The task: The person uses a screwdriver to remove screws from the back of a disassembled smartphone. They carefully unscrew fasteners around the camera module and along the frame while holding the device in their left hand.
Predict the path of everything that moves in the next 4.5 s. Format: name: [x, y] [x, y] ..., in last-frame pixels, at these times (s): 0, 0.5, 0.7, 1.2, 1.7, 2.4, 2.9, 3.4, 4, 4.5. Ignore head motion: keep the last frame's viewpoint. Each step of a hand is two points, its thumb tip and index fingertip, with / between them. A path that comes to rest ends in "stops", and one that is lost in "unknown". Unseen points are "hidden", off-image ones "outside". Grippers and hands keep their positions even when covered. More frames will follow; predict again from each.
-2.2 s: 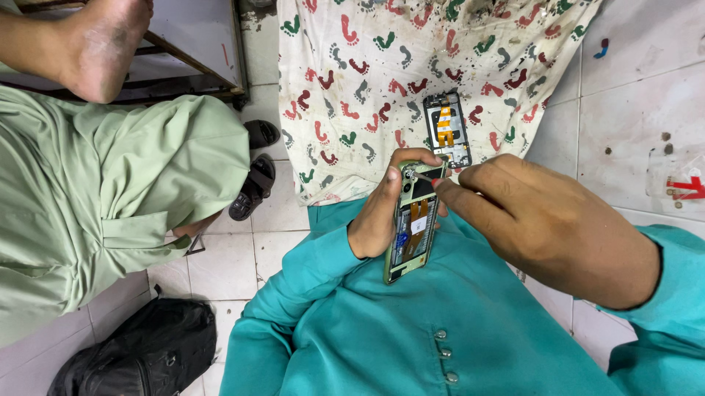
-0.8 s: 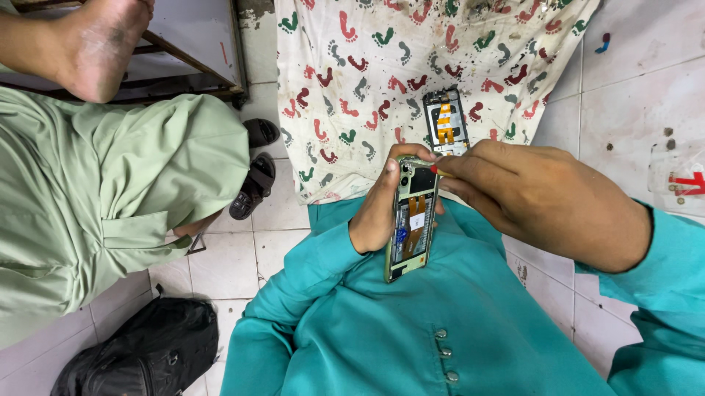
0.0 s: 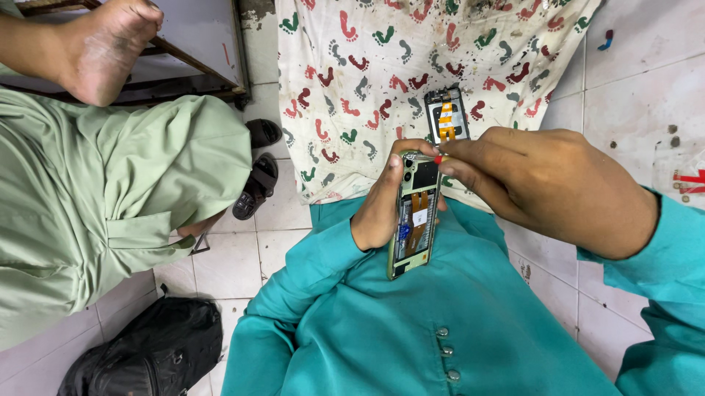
red and yellow screwdriver: [448, 162] [457, 162] [461, 163] [464, 161] [462, 163] [481, 150] [469, 175] [470, 175] [464, 172] [465, 170]
right hand: [456, 187]/[447, 151] [465, 186]/[442, 158] [457, 185]/[451, 151] [458, 181]/[457, 152] [465, 175]/[460, 152] [471, 159]/[476, 139] [468, 181]/[475, 165] [488, 202]/[475, 169] [485, 204]/[464, 176] [492, 195]/[468, 179]

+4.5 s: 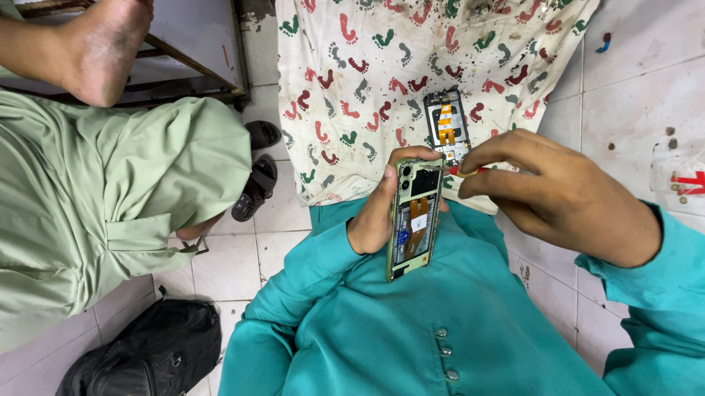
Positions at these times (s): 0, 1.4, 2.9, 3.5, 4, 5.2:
green smartphone with back cover removed: [416, 219] [410, 207] [413, 213] [412, 205] [412, 206] [415, 213]
red and yellow screwdriver: [465, 172] [490, 165] [467, 169] [490, 155] [493, 159] [488, 171]
left hand: [385, 167]/[434, 156] [372, 148]/[431, 139] [377, 155]/[430, 148] [374, 145]/[431, 134] [372, 147]/[429, 139] [377, 164]/[435, 147]
right hand: [491, 197]/[468, 181] [484, 164]/[498, 149] [486, 197]/[473, 165] [480, 164]/[489, 137] [481, 154]/[507, 134] [478, 182]/[509, 156]

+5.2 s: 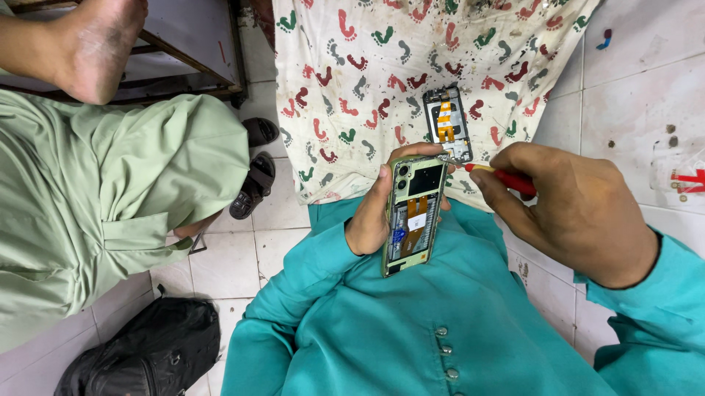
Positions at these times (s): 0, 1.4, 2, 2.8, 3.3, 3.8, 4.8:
red and yellow screwdriver: [489, 173] [481, 174] [480, 168] [490, 168] [490, 148] [491, 152] [492, 155]
left hand: [377, 166]/[435, 148] [375, 164]/[434, 146] [377, 163]/[434, 147] [377, 161]/[431, 144] [374, 147]/[436, 135] stops
right hand: [479, 184]/[511, 158] [477, 190]/[499, 159] [484, 193]/[495, 161] [488, 184]/[503, 152] [479, 144]/[514, 114] [480, 156]/[528, 130] [478, 155]/[527, 121]

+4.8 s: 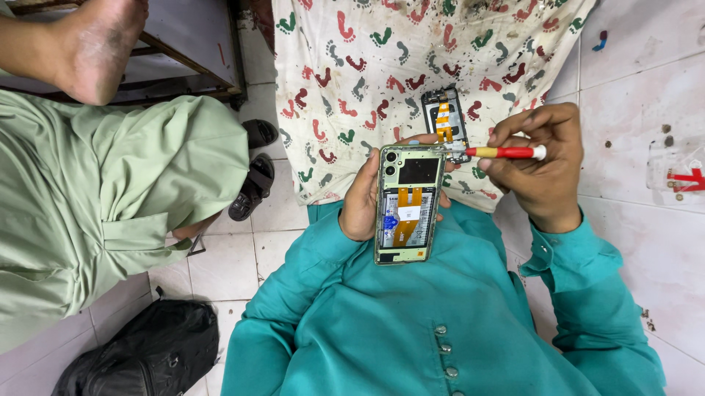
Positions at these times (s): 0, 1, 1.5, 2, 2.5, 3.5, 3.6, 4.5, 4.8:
red and yellow screwdriver: [489, 152] [488, 154] [492, 151] [495, 162] [490, 168] [485, 143] [488, 148] [477, 150] [476, 152]
right hand: [476, 152]/[523, 119] [474, 153]/[529, 120] [480, 148]/[534, 123] [485, 167]/[536, 142] [481, 175]/[521, 148] [486, 121]/[510, 104] [488, 126]/[517, 112] [476, 129]/[501, 110] [477, 133]/[485, 116]

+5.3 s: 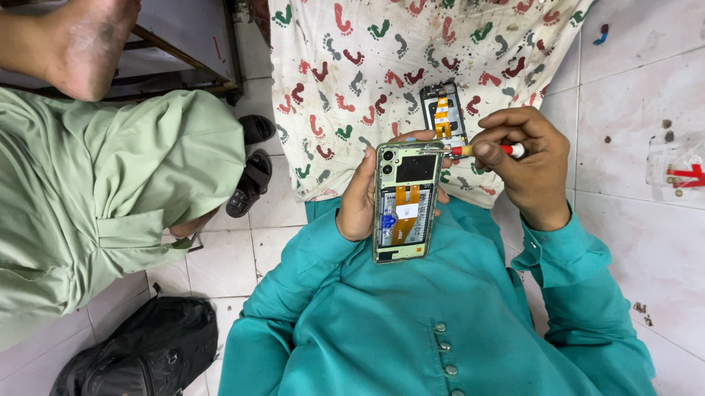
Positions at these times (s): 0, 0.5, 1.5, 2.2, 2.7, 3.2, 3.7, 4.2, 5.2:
red and yellow screwdriver: [474, 151] [476, 150] [478, 142] [445, 158] [423, 158] [438, 159] [484, 164] [485, 165] [475, 159]
left hand: [366, 143]/[432, 132] [367, 143]/[432, 132] [364, 141]/[428, 131] [377, 177]/[426, 145] [358, 142]/[422, 134] [358, 136]/[421, 130] [355, 136]/[415, 125] [356, 142]/[417, 128] [365, 148]/[418, 131]
right hand: [475, 132]/[487, 109] [474, 130]/[490, 105] [476, 124]/[492, 97] [440, 161]/[444, 146] [427, 166]/[433, 149] [442, 163]/[448, 143] [485, 168]/[493, 153] [487, 173]/[493, 158] [475, 176]/[465, 154]

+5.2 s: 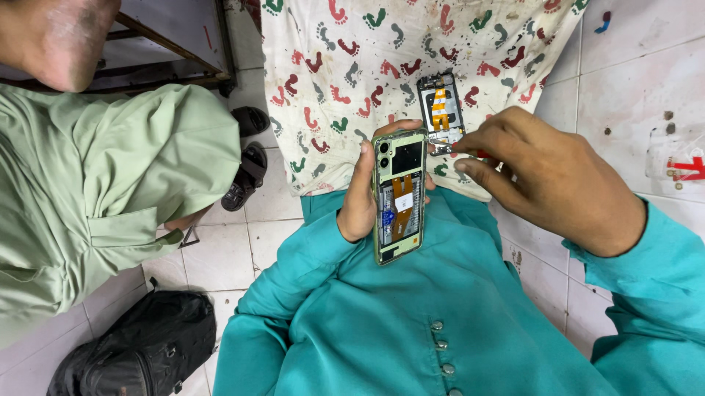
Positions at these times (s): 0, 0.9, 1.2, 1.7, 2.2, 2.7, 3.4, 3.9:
green smartphone with back cover removed: [400, 197] [402, 197] [402, 198] [404, 198] [400, 195] [388, 188] [391, 189] [392, 172]
red and yellow screwdriver: [475, 151] [484, 143] [484, 146] [484, 152] [495, 140] [471, 120] [432, 148] [418, 148]
left hand: [360, 140]/[416, 122] [363, 140]/[419, 124] [363, 140]/[419, 124] [365, 139]/[421, 124] [357, 132]/[421, 122] [343, 133]/[405, 114] [351, 136]/[410, 117] [355, 132]/[413, 126]
right hand: [474, 168]/[464, 145] [480, 159]/[499, 117] [481, 166]/[501, 121] [480, 168]/[495, 130] [481, 148]/[499, 108] [468, 115]/[484, 106] [439, 147]/[442, 132] [449, 191]/[446, 175]

